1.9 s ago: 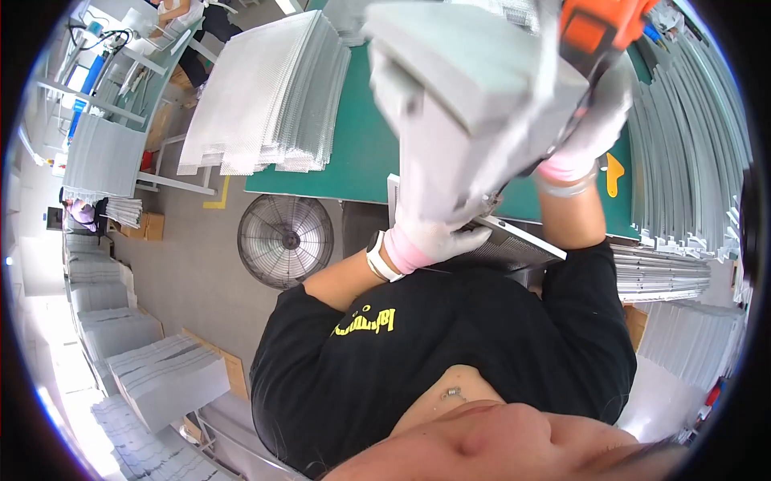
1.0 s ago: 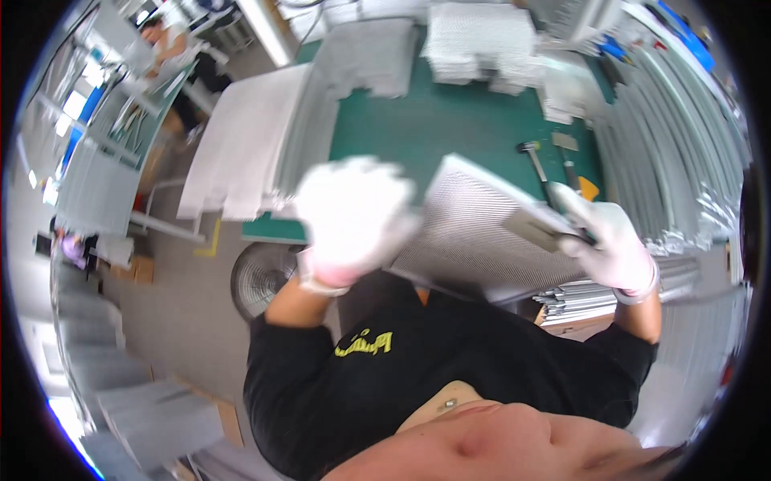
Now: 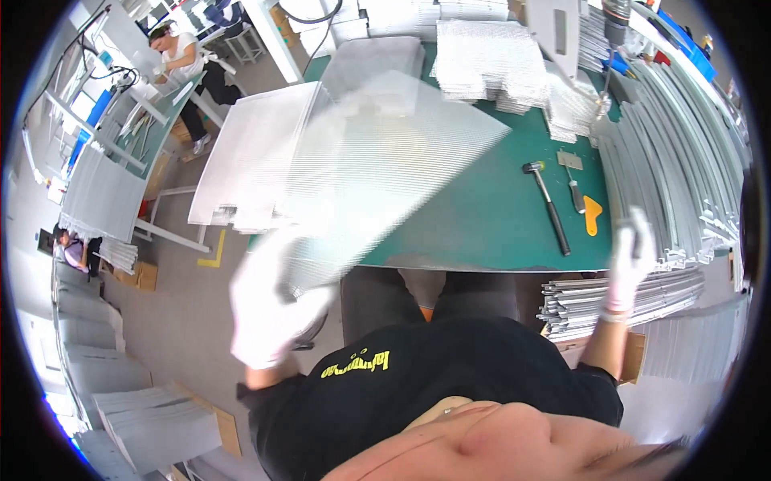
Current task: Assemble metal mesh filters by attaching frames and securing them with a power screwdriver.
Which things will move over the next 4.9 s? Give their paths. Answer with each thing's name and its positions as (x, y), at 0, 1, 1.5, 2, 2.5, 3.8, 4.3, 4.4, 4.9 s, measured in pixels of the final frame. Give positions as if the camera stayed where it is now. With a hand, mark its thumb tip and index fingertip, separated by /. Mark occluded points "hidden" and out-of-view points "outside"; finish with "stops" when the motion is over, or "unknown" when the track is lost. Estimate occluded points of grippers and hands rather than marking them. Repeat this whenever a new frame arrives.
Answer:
notched metal mesh sheet: (373, 168) (392, 188) (392, 188) (392, 188) hidden hidden hidden hidden hidden
fine gray notched mesh sheet: (376, 63) (359, 66) (344, 37) (388, 174) (397, 186) (402, 190) (402, 190) (402, 190) hidden
shiny corrugated notched mesh sheet: (488, 58) (488, 58) (488, 58) (488, 58) (488, 58) (479, 54) (467, 48) (432, 84) (396, 185)
left hand: (330, 291)/(291, 233) (409, 241)/(399, 207) (410, 228)/(398, 194) (373, 244)/(346, 221) (375, 241)/(350, 218) (378, 234)/(360, 206) (365, 241)/(344, 210) (350, 236)/(341, 206) (372, 240)/(343, 219)
right hand: (629, 225)/(635, 205) (384, 80)/(393, 65) (390, 14)/outside (463, 218)/(464, 193) (453, 219)/(457, 197) (513, 72)/(528, 63) (534, 42)/(535, 23) (514, 83)/(513, 60) (459, 208)/(458, 187)

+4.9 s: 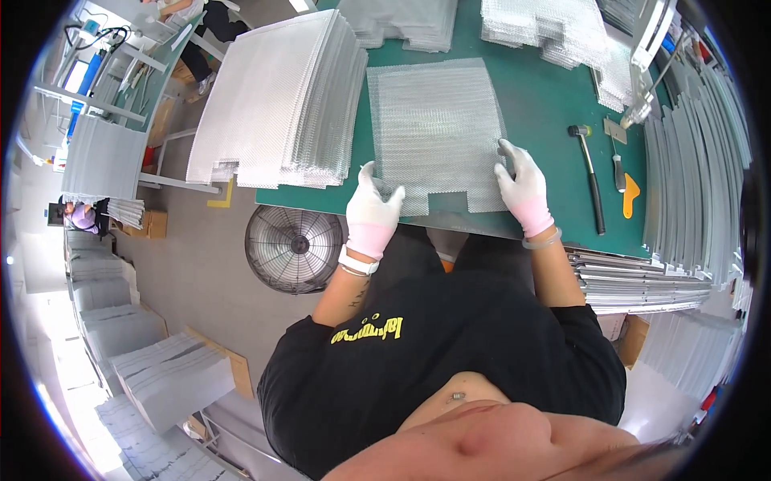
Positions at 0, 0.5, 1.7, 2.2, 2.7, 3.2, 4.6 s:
fine gray notched mesh sheet: (400, 19) (400, 19) outside outside (427, 127) (437, 133) (497, 137)
right hand: (502, 166)/(503, 142) (496, 172)/(499, 150) (412, 22)/(424, 3) outside (518, 176)/(515, 150) (496, 183)/(502, 158) (609, 62)/(623, 67)

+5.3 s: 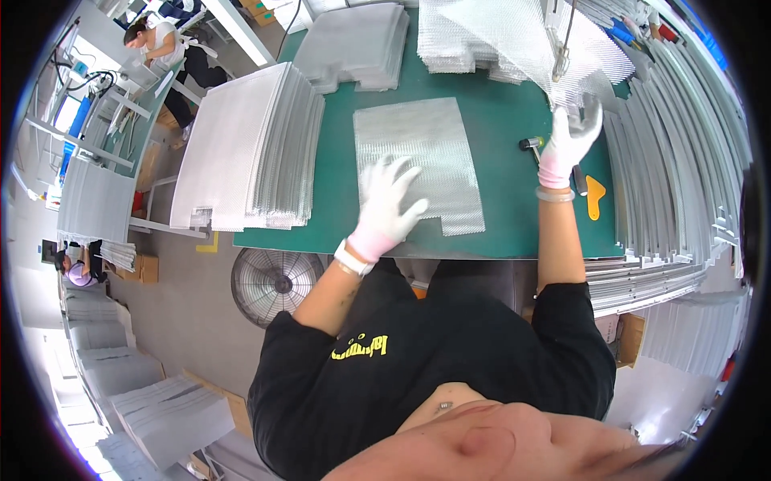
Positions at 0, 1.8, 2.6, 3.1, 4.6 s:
shiny corrugated notched mesh sheet: (542, 42) (418, 170) (418, 170) (418, 170) hidden
bright coarse notched mesh sheet: hidden hidden (517, 47) (401, 150) (420, 192)
left hand: (423, 200)/(415, 168) outside (451, 62)/(457, 53) (373, 231)/(334, 197) (382, 250)/(379, 219)
right hand: (556, 102)/(596, 97) (550, 205)/(561, 187) (576, 201)/(575, 179) (471, 208)/(486, 163) (573, 141)/(576, 134)

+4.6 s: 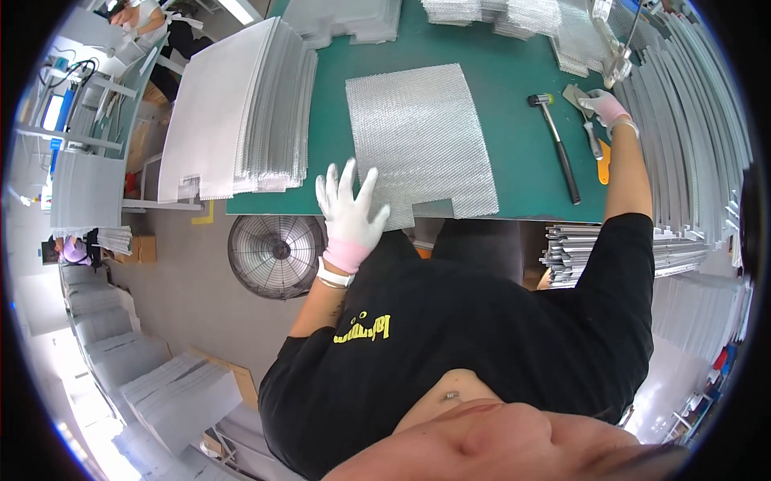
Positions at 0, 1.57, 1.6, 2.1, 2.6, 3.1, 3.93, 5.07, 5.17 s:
bright coarse notched mesh sheet: (419, 142) (419, 142) (419, 142) (419, 142) (439, 165) (443, 175) (435, 161) (443, 135) (443, 135)
gray plastic latch: (578, 99) (436, 235) (436, 235) (434, 227) (480, 238) (482, 244) (458, 230) (438, 194) (438, 194)
bendable aluminum frame strip: hidden hidden hidden hidden hidden hidden hidden (544, 244) (517, 217)
left hand: (383, 209)/(379, 177) (419, 228)/(428, 239) (418, 228)/(427, 238) (414, 241)/(428, 236) (471, 218)/(478, 177) unknown
right hand: (580, 102)/(583, 95) (463, 217)/(455, 224) (463, 217)/(455, 224) (456, 224)/(448, 230) (496, 227)/(480, 225) (488, 228)/(482, 226) (494, 186)/(510, 162) (432, 297)/(429, 279) (474, 270)/(456, 237)

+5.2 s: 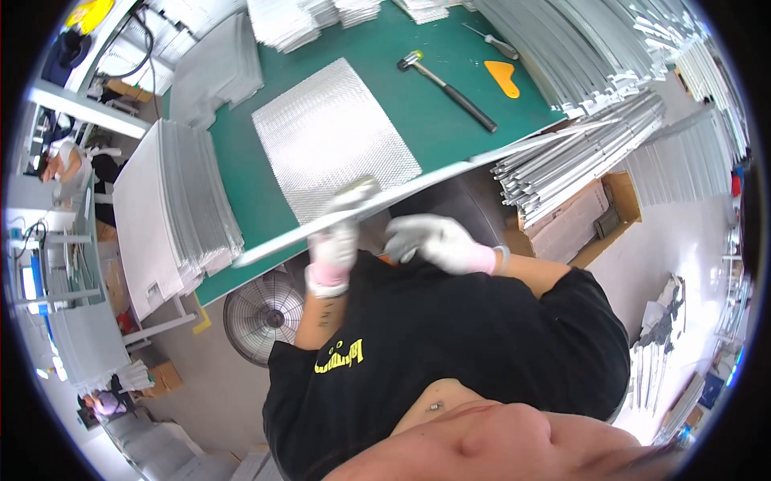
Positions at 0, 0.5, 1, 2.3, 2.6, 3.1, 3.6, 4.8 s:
bright coarse notched mesh sheet: (334, 138) (334, 138) (334, 138) (308, 127) (297, 144) (302, 149) (291, 135) (183, 3)
gray plastic latch: (357, 190) (357, 190) (357, 190) (330, 169) (326, 179) (334, 181) (344, 191) (260, 118)
bendable aluminum frame strip: (434, 177) (405, 294) (445, 235) (457, 240) (457, 227) (451, 220) (453, 236) (323, 231)
left hand: (347, 212)/(353, 195) (279, 277)/(323, 272) (376, 251)/(375, 231) (383, 132)/(398, 130) (375, 139)/(387, 136) (270, 212)/(272, 199) (292, 232)/(247, 213) (193, 200)/(164, 186)
right hand: (416, 248)/(390, 228) (667, 119)/(655, 128) (409, 151)/(401, 152) (416, 182)/(408, 151) (381, 136)/(375, 119) (373, 140)/(375, 137) (401, 144)/(399, 137) (363, 53)/(362, 38)

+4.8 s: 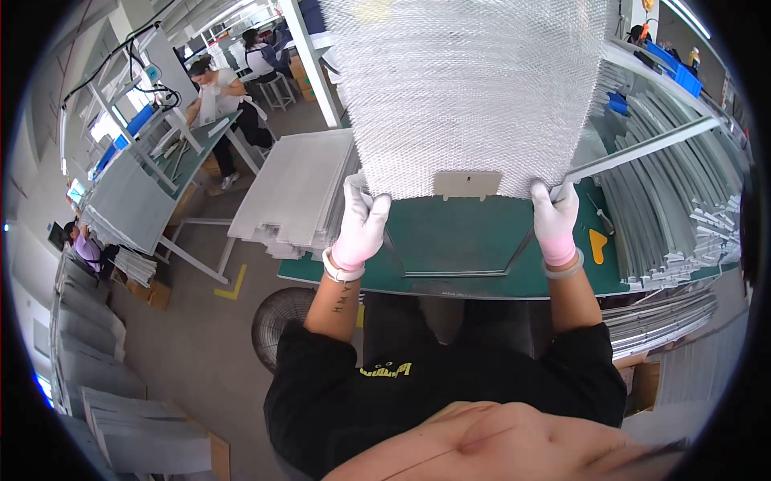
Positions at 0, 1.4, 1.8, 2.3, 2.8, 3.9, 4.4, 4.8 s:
bright coarse notched mesh sheet: (467, 84) (464, 117) (463, 146) (464, 192) (460, 211) (466, 330) (468, 318) (471, 216)
gray plastic latch: (467, 184) (463, 212) (462, 238) (458, 262) (456, 259) (461, 270) (470, 263) (465, 258)
bendable aluminum frame strip: (455, 274) (455, 271) (457, 269) (454, 267) (456, 256) (470, 264) (479, 258) (480, 229)
left hand: (384, 196)/(371, 172) (400, 212)/(395, 200) (392, 202)/(387, 174) (408, 226)/(402, 214) (386, 217)/(381, 191) (448, 272)/(462, 264) (463, 272)/(467, 272) (405, 225)/(401, 218)
right hand: (535, 185)/(538, 175) (523, 211)/(524, 195) (539, 182)/(541, 169) (523, 219)/(524, 201) (561, 185)/(553, 169) (550, 346)/(562, 340) (560, 327)/(563, 322) (558, 199)/(552, 193)

